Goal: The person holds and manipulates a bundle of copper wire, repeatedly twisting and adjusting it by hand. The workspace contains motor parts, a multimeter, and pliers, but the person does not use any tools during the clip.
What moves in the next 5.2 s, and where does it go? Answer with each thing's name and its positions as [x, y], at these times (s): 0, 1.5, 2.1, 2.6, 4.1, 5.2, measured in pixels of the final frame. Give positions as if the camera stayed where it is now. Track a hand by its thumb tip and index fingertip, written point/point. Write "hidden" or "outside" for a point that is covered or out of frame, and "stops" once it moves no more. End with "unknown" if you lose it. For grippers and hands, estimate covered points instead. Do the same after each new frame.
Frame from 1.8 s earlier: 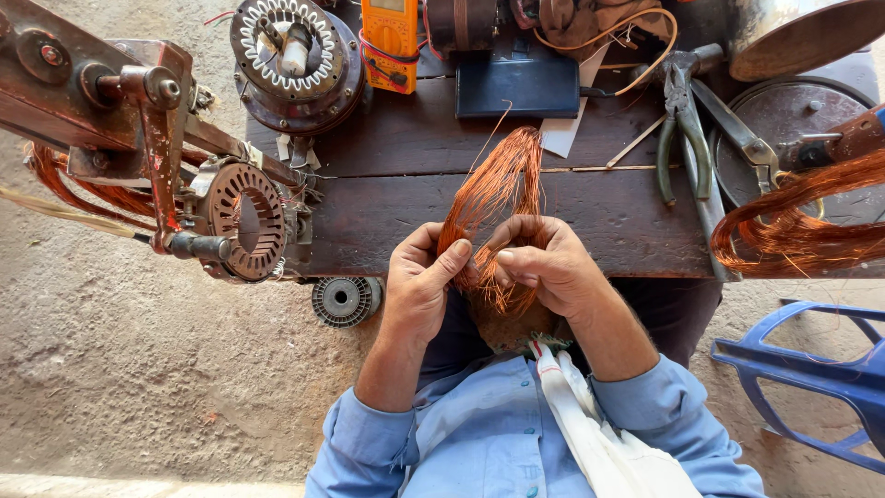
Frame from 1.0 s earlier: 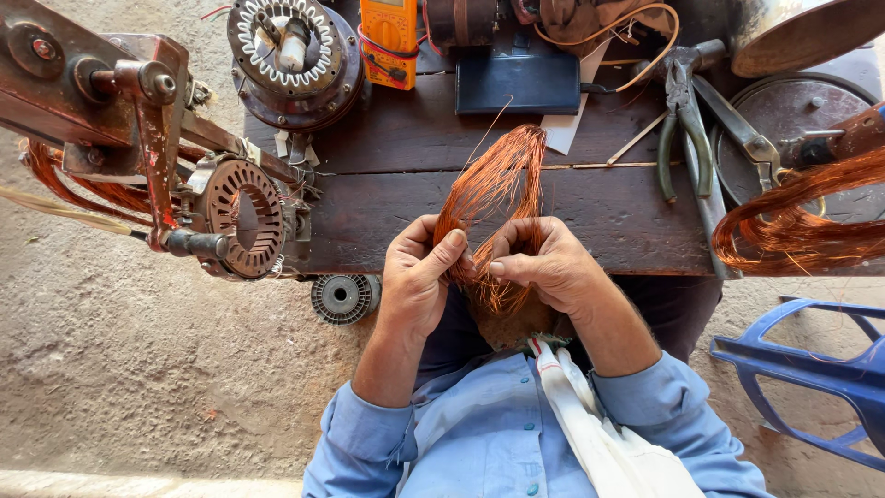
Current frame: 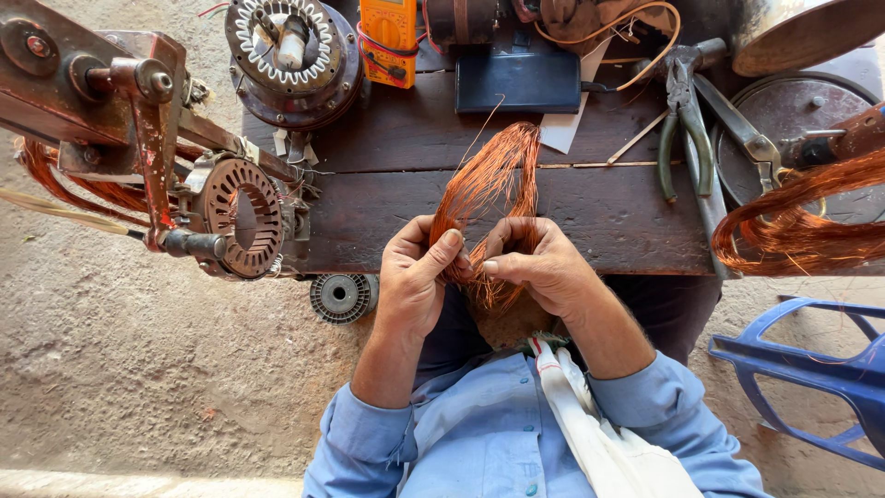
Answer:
left hand: [450, 234]/[454, 226] [457, 234]/[461, 225] [468, 252]/[472, 242] [458, 242]/[462, 234] stops
right hand: [488, 266]/[492, 252] [500, 246]/[491, 236] [516, 220]/[507, 221] [516, 224]/[515, 229] [513, 229]/[498, 224] [531, 222]/[528, 228]

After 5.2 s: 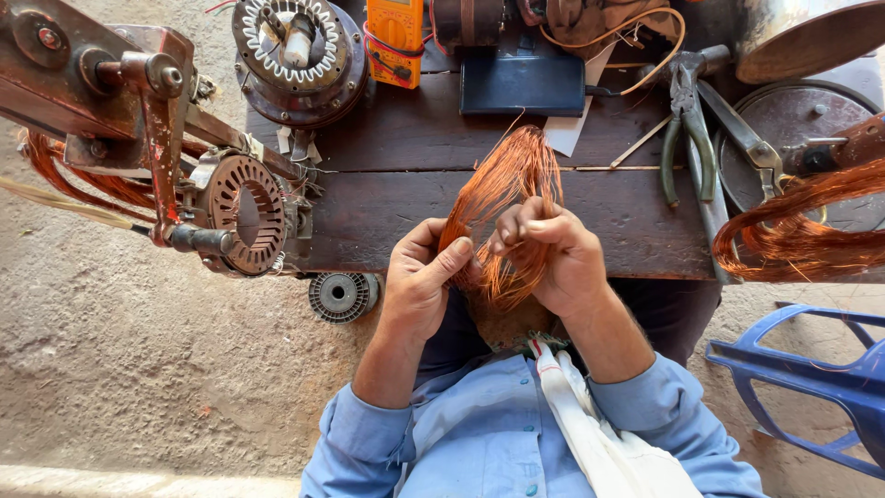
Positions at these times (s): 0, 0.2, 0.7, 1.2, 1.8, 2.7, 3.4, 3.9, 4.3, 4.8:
right hand: [534, 223]/[530, 229] [550, 224]/[539, 231] [508, 223]/[503, 224] [512, 224]/[509, 229] [506, 228]/[496, 230] [521, 210]/[504, 213] [550, 217]/[540, 225] [540, 204]/[519, 209] [545, 215]/[527, 226] [502, 225]/[489, 227]

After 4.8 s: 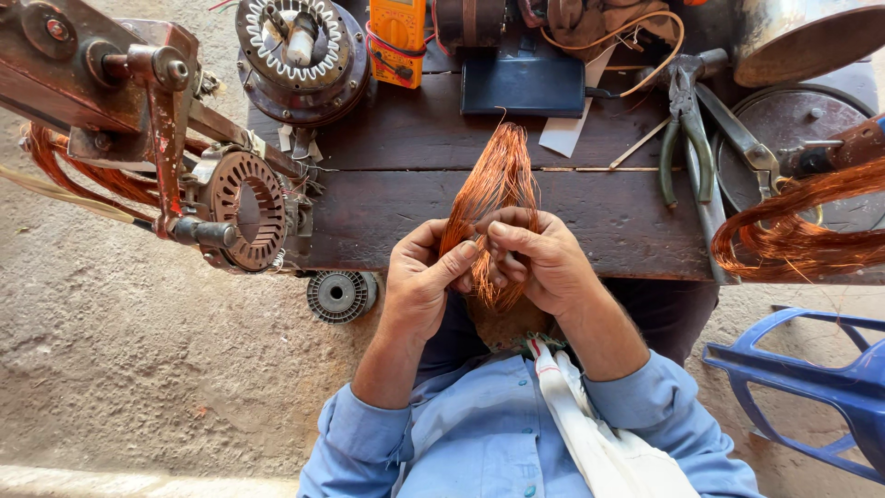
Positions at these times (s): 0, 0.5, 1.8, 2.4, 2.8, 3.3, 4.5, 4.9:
small copper wire coil: [495, 216] [494, 214] [492, 214] [486, 216] [487, 213] [483, 223] stops
left hand: [467, 245]/[470, 230] [459, 238]/[460, 225] [466, 248]/[462, 233] [487, 266]/[472, 210] [492, 270]/[478, 212] [469, 252]/[465, 230] [481, 261]/[482, 252] [445, 233]/[449, 235]
right hand: [502, 226]/[489, 227] [531, 223]/[523, 230] [529, 222]/[520, 230] [500, 215]/[487, 219] [499, 215]/[494, 219] [499, 224]/[497, 229] [494, 198]/[490, 213] [505, 203]/[503, 218]

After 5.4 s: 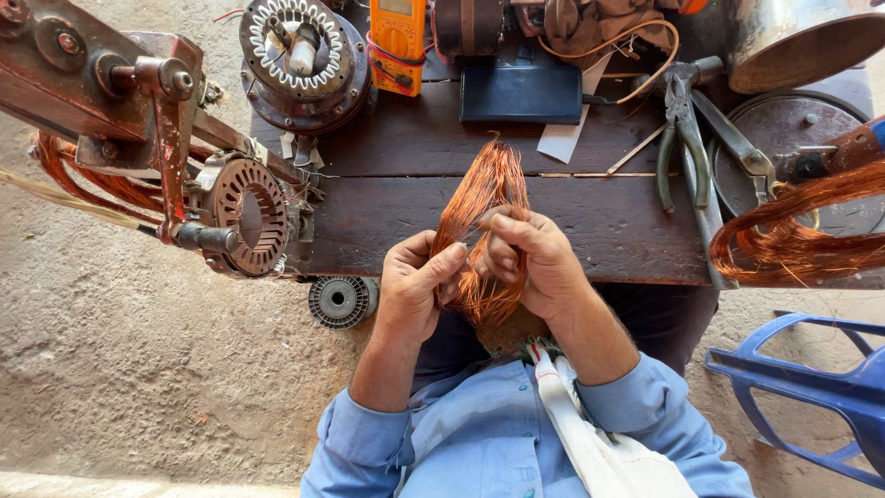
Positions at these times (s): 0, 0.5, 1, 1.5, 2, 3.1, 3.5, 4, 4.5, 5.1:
left hand: [454, 246]/[458, 249] [452, 243]/[460, 247] [457, 242]/[463, 244] [459, 244]/[468, 238] [479, 263]/[479, 246] [455, 243]/[459, 245] [457, 239]/[462, 240] [448, 235]/[454, 240] [468, 248]/[474, 249] [453, 237]/[459, 237]
right hand: [502, 218]/[487, 223] [524, 204]/[518, 227] [512, 208]/[497, 226] [534, 218]/[516, 228] [501, 226]/[498, 230] [489, 238]/[489, 236] [506, 231]/[490, 230] [527, 221]/[518, 232] [498, 222]/[495, 228] [494, 246]/[497, 242]

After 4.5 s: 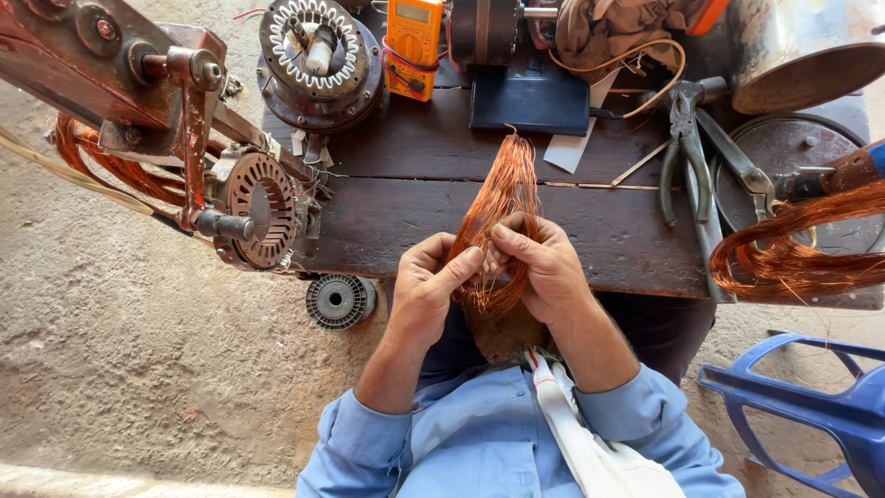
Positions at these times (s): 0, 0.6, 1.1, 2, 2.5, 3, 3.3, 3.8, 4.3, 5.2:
left hand: [473, 253]/[479, 253] [459, 241]/[465, 242] [456, 242]/[462, 243] [457, 245]/[462, 244] [462, 248]/[467, 245] [463, 248]/[468, 247] stops
right hand: [503, 228]/[500, 234] [498, 252]/[502, 248] [496, 256]/[494, 243] [500, 257]/[498, 247] [501, 237]/[492, 233] [504, 240]/[492, 235] [495, 242]/[493, 243] [500, 235]/[489, 228] [495, 240]/[488, 233] [503, 233]/[494, 232]

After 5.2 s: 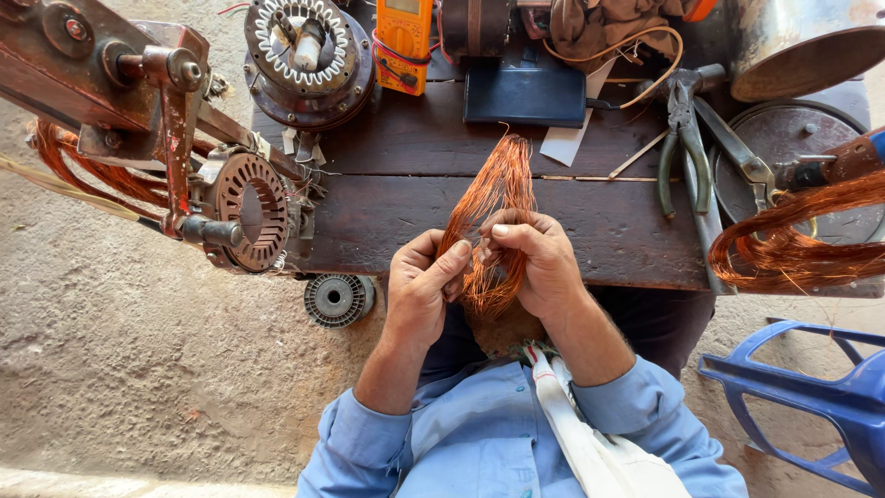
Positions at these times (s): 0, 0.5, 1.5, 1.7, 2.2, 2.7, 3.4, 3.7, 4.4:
right hand: [500, 229]/[490, 228] [501, 235]/[489, 234] [496, 223]/[490, 226] [502, 230]/[498, 232] [488, 228]/[488, 230] [485, 237]/[479, 239] [506, 237]/[499, 240] [489, 238]/[481, 235] [485, 246]/[480, 239]

